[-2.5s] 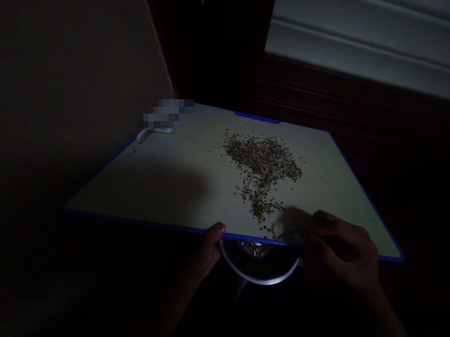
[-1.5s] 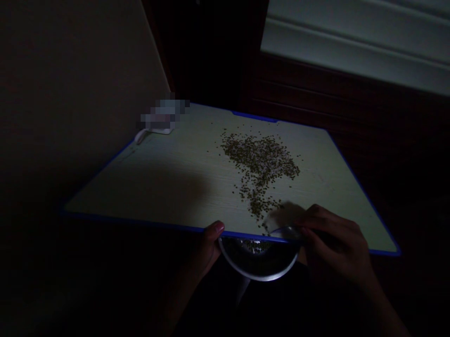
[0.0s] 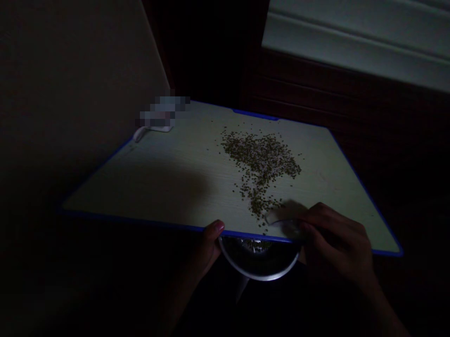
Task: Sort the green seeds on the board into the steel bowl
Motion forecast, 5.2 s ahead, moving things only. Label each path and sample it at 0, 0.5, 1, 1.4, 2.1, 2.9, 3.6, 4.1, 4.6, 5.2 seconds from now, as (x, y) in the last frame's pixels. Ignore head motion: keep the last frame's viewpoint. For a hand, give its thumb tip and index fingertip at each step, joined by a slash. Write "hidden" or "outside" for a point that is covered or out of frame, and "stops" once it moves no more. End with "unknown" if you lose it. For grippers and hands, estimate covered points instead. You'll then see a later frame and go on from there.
small thin metal spoon: (285, 221) (287, 229) (283, 222) (283, 231) (282, 222) (282, 228) (281, 230) (281, 229) (282, 226) (279, 232)
left hand: (221, 221)/(230, 217) (220, 221)/(229, 208) unknown
right hand: (305, 230)/(296, 222) (306, 237)/(297, 230) (304, 234)/(293, 225) (305, 239)/(294, 231) (304, 233)/(293, 225) (305, 237)/(293, 231) (305, 238)/(295, 230) (306, 237)/(293, 231) (306, 236)/(294, 230) (306, 242)/(294, 234)

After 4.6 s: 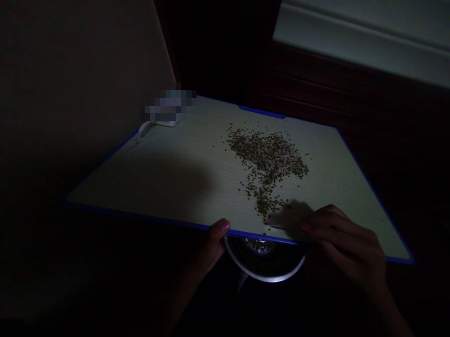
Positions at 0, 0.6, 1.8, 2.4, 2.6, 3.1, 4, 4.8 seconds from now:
small thin metal spoon: (289, 227) (286, 234) (284, 224) (283, 235) (283, 235) (282, 237) (282, 237) (293, 211)
left hand: (227, 222)/(237, 228) (226, 222)/(233, 231) (226, 222)/(237, 223) (225, 222)/(234, 229) (225, 222)/(233, 230) (225, 222)/(241, 220) (225, 222)/(238, 222) (226, 222)/(240, 224)
right hand: (314, 239)/(302, 232) (314, 245)/(303, 237) (312, 243)/(299, 235) (307, 245)/(294, 240) (311, 246)/(296, 241) (308, 246)/(295, 241) (311, 245)/(299, 239) (311, 228)/(302, 216)

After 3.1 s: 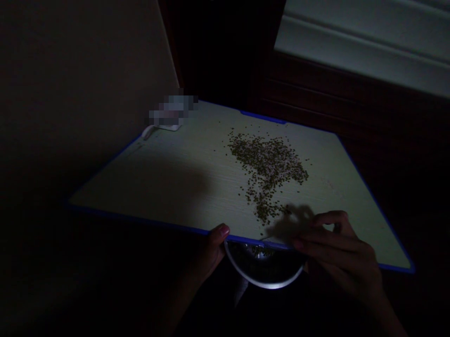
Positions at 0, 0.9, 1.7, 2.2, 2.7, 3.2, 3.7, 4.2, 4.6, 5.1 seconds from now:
small thin metal spoon: (283, 242) (282, 243) (293, 216) (291, 220) (291, 226) (291, 241) (287, 229) (284, 222) (282, 230) (285, 234)
left hand: (225, 226)/(241, 224) (225, 226)/(239, 226) (226, 226)/(240, 228) (227, 227)/(236, 233) (226, 228)/(233, 237) (226, 226)/(239, 227) (225, 227)/(236, 231) (226, 226)/(238, 227) (225, 227)/(238, 231) (227, 227)/(236, 236)
right hand: (308, 253)/(296, 247) (311, 251)/(299, 245) (312, 234)/(303, 222) (313, 237)/(306, 228) (314, 240)/(306, 235) (315, 246)/(307, 239) (312, 244)/(303, 236) (309, 241)/(300, 230) (306, 242)/(296, 235) (314, 246)/(305, 237)

